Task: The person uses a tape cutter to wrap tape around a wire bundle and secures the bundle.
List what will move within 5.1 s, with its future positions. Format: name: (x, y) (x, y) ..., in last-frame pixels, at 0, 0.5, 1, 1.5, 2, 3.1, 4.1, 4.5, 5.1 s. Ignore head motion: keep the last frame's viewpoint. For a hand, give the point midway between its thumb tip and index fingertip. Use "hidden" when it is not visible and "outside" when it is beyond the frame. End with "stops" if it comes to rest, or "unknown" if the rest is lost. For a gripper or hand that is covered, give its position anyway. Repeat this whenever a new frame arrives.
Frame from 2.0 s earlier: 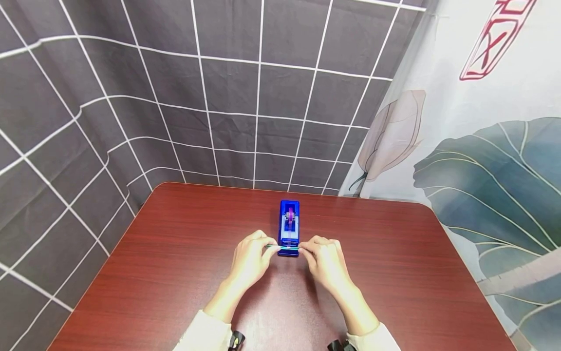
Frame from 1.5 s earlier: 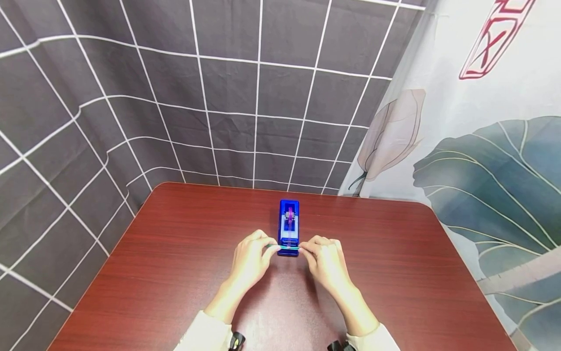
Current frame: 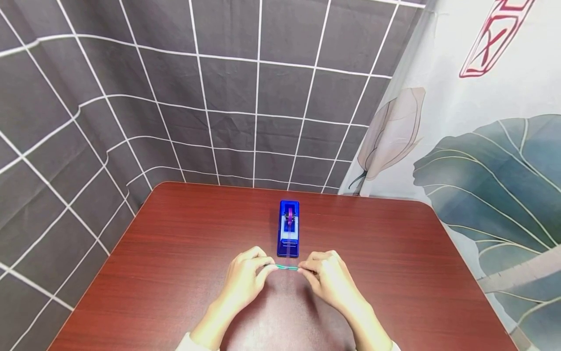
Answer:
left hand: (279, 270) (280, 267) (280, 266) (277, 261) (281, 256) (279, 266) stops

